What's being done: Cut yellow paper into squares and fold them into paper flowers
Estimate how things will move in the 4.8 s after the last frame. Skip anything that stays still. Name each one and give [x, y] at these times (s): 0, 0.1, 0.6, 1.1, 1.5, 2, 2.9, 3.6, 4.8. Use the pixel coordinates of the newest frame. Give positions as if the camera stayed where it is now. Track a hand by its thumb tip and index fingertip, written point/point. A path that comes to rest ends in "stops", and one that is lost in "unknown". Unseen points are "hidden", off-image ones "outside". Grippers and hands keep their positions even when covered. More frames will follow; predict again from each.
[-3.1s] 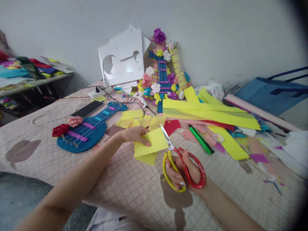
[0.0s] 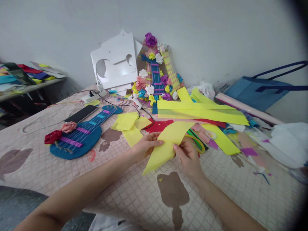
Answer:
yellow paper strip: [167, 144] [166, 144] [160, 156] [147, 136] [145, 139] [150, 152] [150, 149] [152, 148] [152, 151]
left hand: [165, 144]/[164, 135] [165, 144]/[164, 138] [165, 143]/[167, 143] [149, 129]/[150, 126] [152, 134]/[153, 131] [159, 147]/[161, 143] [158, 140]/[158, 140] [156, 136]/[156, 135] [159, 138]/[154, 140]
right hand: [174, 145]/[174, 144] [174, 145]/[173, 143] [177, 145]/[174, 141] [161, 186]/[162, 183] [179, 129]/[177, 128] [169, 137]/[164, 143] [168, 139]/[165, 138] [167, 140]/[168, 143] [166, 139]/[166, 143]

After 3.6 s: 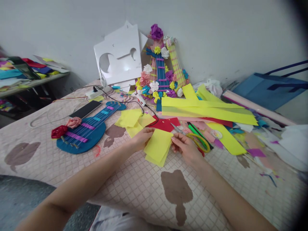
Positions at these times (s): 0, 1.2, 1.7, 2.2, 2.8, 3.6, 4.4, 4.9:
yellow paper strip: [159, 147] [159, 149] [164, 147] [166, 141] [165, 139] [164, 143] [167, 149] [166, 148]
left hand: [161, 133]/[160, 133] [164, 136]/[158, 138] [167, 144]/[164, 142] [166, 143]/[166, 142] [165, 141]/[164, 141] [164, 147]/[162, 146] [163, 155]/[160, 154] [162, 152]/[159, 152]
right hand: [172, 138]/[173, 142] [170, 137]/[171, 141] [172, 135]/[173, 139] [168, 139]/[168, 138] [164, 145]/[165, 143] [176, 134]/[177, 139] [173, 135]/[172, 138] [173, 138]/[173, 140]

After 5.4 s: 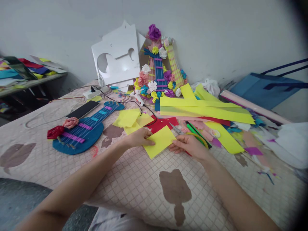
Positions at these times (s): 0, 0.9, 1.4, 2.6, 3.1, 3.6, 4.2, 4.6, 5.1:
red and yellow scissors: [188, 137] [188, 137] [188, 137] [186, 137] [191, 130] [178, 150] stops
yellow paper strip: [159, 142] [162, 149] [162, 149] [155, 133] [150, 127] [145, 124] stops
left hand: [156, 146]/[150, 145] [157, 153]/[154, 151] [158, 153]/[154, 151] [152, 138]/[152, 136] [147, 132]/[149, 130] [143, 129]/[145, 126] stops
right hand: [172, 142]/[170, 145] [172, 136]/[168, 138] [170, 137]/[169, 140] [188, 142]/[193, 140] [189, 135]/[187, 132] [190, 144]/[170, 155] [193, 142]/[172, 155] stops

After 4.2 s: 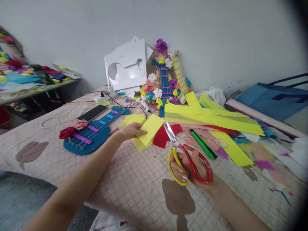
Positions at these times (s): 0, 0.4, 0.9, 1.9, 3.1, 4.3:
red and yellow scissors: [183, 155] [183, 156] [183, 155] [182, 158] [182, 159] [179, 161]
right hand: [197, 151]/[176, 163] [198, 150]/[175, 163] [198, 150]/[175, 162] [197, 151]/[173, 165] [193, 150]/[178, 169] [189, 152]/[175, 170]

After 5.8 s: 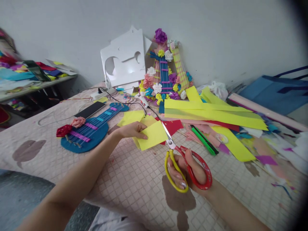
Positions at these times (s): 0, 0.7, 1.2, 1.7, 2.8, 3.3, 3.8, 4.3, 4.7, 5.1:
red and yellow scissors: [179, 158] [179, 156] [180, 156] [187, 147] [220, 142] [217, 139] stops
yellow paper strip: [153, 135] [153, 136] [155, 140] [138, 112] [139, 117] [135, 119] stops
left hand: [147, 140]/[149, 139] [148, 143]/[151, 139] [149, 146]/[155, 142] [139, 117]/[139, 117] [139, 117]/[140, 114] [133, 118]/[135, 118] [137, 130]/[140, 124] [139, 121]/[141, 122] [156, 145]/[158, 140] [141, 143]/[148, 137]
right hand: [190, 148]/[173, 167] [190, 147]/[174, 166] [191, 147]/[173, 164] [194, 140]/[180, 152] [222, 140]/[227, 139] [173, 159]/[169, 160] unknown

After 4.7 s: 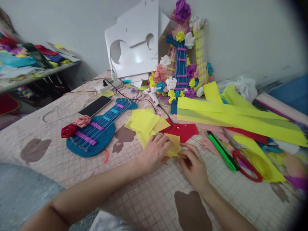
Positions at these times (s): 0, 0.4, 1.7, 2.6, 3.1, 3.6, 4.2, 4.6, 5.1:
single yellow paper square: [171, 145] [171, 149] [173, 161] [172, 159] stops
left hand: [168, 155]/[171, 150] [151, 151]/[160, 144] [167, 173]/[168, 176] [167, 168]/[168, 170] [168, 167]/[168, 169] [167, 166]/[168, 169] [168, 167]/[169, 168] [169, 170]/[169, 170] [170, 175]/[169, 169]
right hand: [182, 157]/[179, 157] [178, 161]/[176, 157] [182, 175]/[180, 177] [178, 170]/[179, 173] [178, 170]/[179, 173] [178, 171]/[178, 173] [178, 170]/[178, 171] [178, 171]/[177, 172] [177, 175]/[177, 173]

